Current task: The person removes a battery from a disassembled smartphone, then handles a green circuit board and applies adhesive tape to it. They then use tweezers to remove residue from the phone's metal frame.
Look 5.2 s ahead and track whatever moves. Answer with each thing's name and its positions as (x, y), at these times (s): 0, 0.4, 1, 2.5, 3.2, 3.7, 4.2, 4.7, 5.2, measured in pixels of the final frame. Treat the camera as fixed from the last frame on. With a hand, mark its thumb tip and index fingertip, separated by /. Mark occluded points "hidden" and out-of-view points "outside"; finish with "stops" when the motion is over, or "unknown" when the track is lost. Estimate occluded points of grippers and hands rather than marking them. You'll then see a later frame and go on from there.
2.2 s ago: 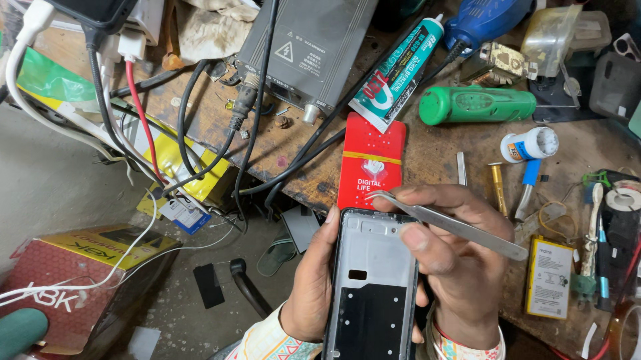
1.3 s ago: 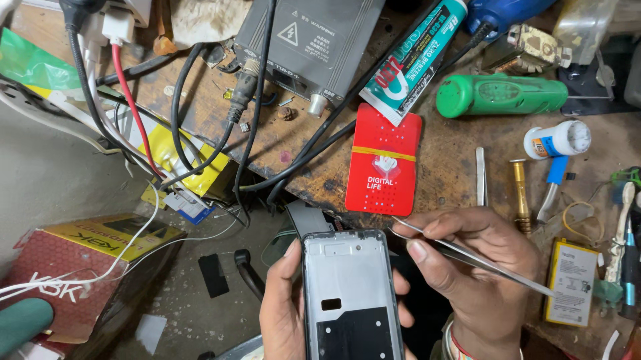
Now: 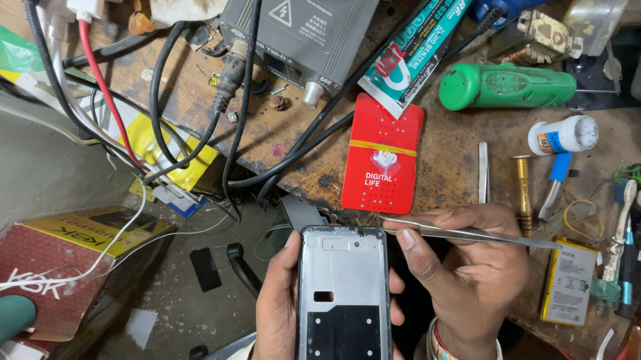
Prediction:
curved metal tweezers: (468, 234) (465, 233) (464, 230) (458, 244) (444, 230) (458, 226) (450, 228) (453, 232) (441, 230)
right hand: (411, 232)/(446, 216) (410, 230)/(444, 215) (416, 229)/(452, 215) (398, 232)/(438, 221) (391, 227)/(435, 210) (402, 223)/(443, 212) (396, 225)/(438, 208) (393, 225)/(438, 212) (382, 227)/(426, 211)

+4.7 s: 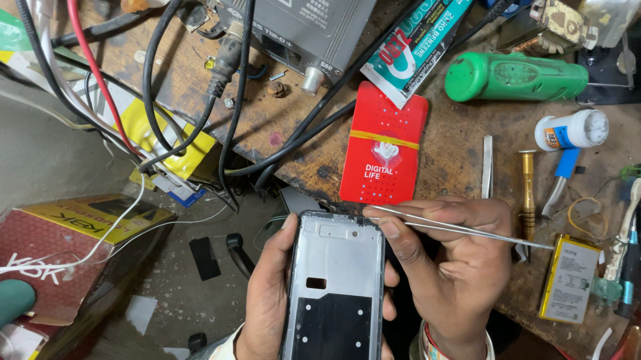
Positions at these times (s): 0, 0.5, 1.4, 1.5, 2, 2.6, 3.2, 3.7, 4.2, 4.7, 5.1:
curved metal tweezers: (457, 228) (444, 225) (458, 232) (458, 232) (453, 234) (449, 235) (442, 236) (417, 217) (383, 209) stops
red Digital Life card pack with rubber band: (385, 145) (385, 145) (385, 145) (385, 145) (385, 145) (385, 145) (385, 145) (385, 145) (355, 140) (339, 140) (339, 140)
left hand: (285, 215)/(379, 237) (289, 217)/(380, 240) (290, 216)/(382, 238) (291, 216)/(381, 237) (293, 214)/(382, 236) (292, 215)/(382, 237) (292, 212)/(381, 237) (292, 206)/(379, 241) stops
right hand: (394, 219)/(442, 206) (383, 221)/(429, 205) (397, 222)/(442, 216) (398, 222)/(441, 215) (391, 225)/(441, 208) (390, 225)/(433, 209) (384, 226)/(430, 211) (364, 218)/(401, 199) (330, 221)/(359, 197) (328, 216)/(360, 193) (327, 214)/(359, 191)

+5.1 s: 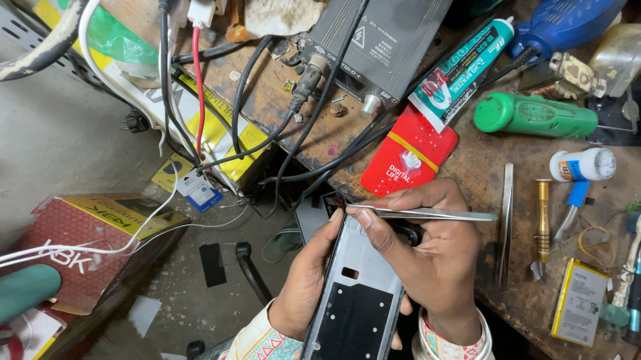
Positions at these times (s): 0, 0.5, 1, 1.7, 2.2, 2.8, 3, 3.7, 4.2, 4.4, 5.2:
left hand: (333, 209)/(400, 245) (332, 210)/(396, 228) (333, 207)/(405, 235) (335, 209)/(404, 242) (333, 208)/(401, 234) (331, 208)/(404, 235) (332, 208)/(404, 236) (335, 209)/(395, 227) (333, 207)/(392, 222) (334, 208)/(404, 232) (333, 208)/(398, 229)
right hand: (370, 217)/(400, 199) (373, 211)/(405, 197) (380, 214)/(413, 201) (374, 215)/(406, 200) (372, 218)/(405, 202) (375, 211)/(409, 200) (371, 214)/(402, 200) (371, 214)/(403, 200) (374, 212)/(407, 201) stops

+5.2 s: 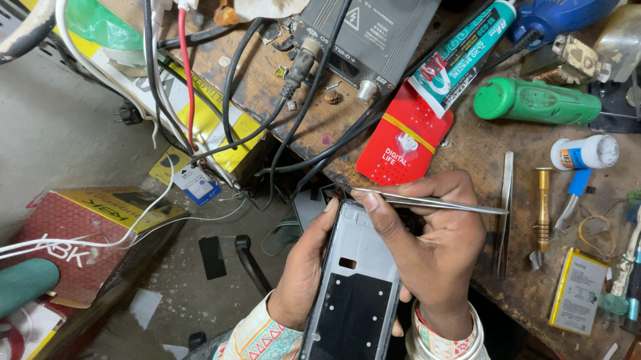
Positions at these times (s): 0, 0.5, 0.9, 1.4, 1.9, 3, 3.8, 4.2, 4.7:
curved metal tweezers: (426, 202) (431, 206) (427, 203) (417, 201) (423, 201) (453, 214) (436, 210) (431, 227) (427, 235)
left hand: (329, 199)/(395, 221) (327, 199)/(399, 223) (329, 199)/(401, 223) (327, 200)/(397, 227) (330, 199)/(401, 226) (328, 200)/(401, 229) (331, 199)/(403, 221) (330, 203)/(377, 212) (330, 199)/(394, 226)
right hand: (376, 201)/(408, 189) (381, 205)/(415, 192) (376, 201)/(410, 191) (364, 202)/(397, 188) (373, 201)/(404, 190) (398, 204)/(443, 192) (382, 205)/(422, 193) (377, 218)/(413, 200) (369, 221)/(378, 207)

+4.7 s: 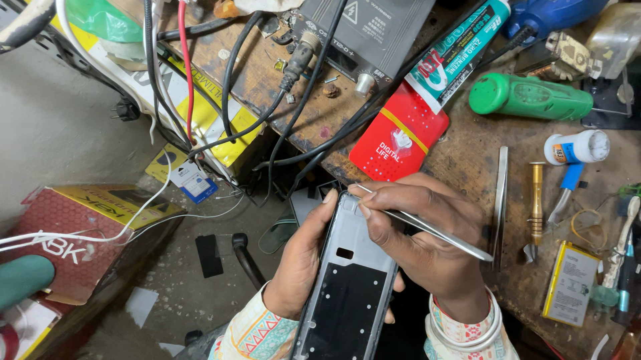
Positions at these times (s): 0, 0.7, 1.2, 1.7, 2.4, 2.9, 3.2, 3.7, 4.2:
smartphone metal frame: (354, 268) (350, 264) (351, 263) (349, 261) (352, 271) (372, 275) (378, 276) stops
curved metal tweezers: (423, 225) (426, 192) (431, 192) (440, 193) (472, 207) (489, 217) (490, 219) (478, 227) (482, 218)
left hand: (327, 192)/(390, 219) (324, 189)/(390, 212) (324, 186)/(391, 211) (323, 186)/(389, 208) (324, 185)/(396, 213) (330, 203)/(392, 213) (333, 208)/(380, 211) stops
right hand: (366, 212)/(374, 197) (375, 197)/(382, 182) (378, 192)/(384, 176) (387, 195)/(395, 180) (421, 203)/(428, 189) (437, 204)/(451, 193) (438, 206)/(452, 195) (429, 209)/(440, 200) (430, 205)/(441, 194)

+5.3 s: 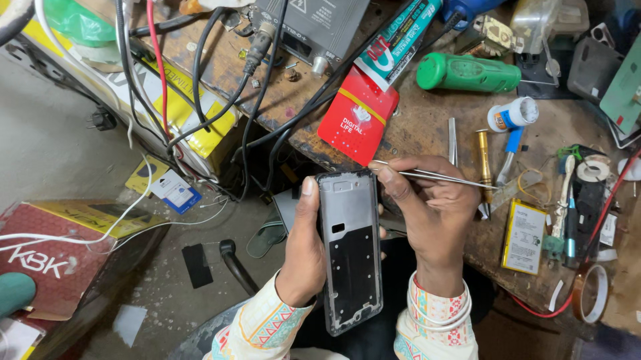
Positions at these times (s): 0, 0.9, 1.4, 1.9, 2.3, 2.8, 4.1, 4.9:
curved metal tweezers: (433, 175) (414, 245) (393, 249) (391, 243) (393, 240) (398, 200) (397, 215) (396, 207)
left hand: (305, 185)/(373, 196) (308, 195)/(348, 194) (312, 195)/(344, 191) (316, 198)/(362, 173) (314, 196)/(363, 172) (309, 188)/(362, 172) (313, 195)/(361, 172) (311, 190)/(362, 174)
right hand: (389, 176)/(397, 164) (405, 242)/(416, 225) (391, 260)/(404, 240) (386, 247)/(401, 231) (387, 230)/(400, 216) (392, 200)/(404, 193) (389, 219)/(400, 212) (393, 211)/(401, 207)

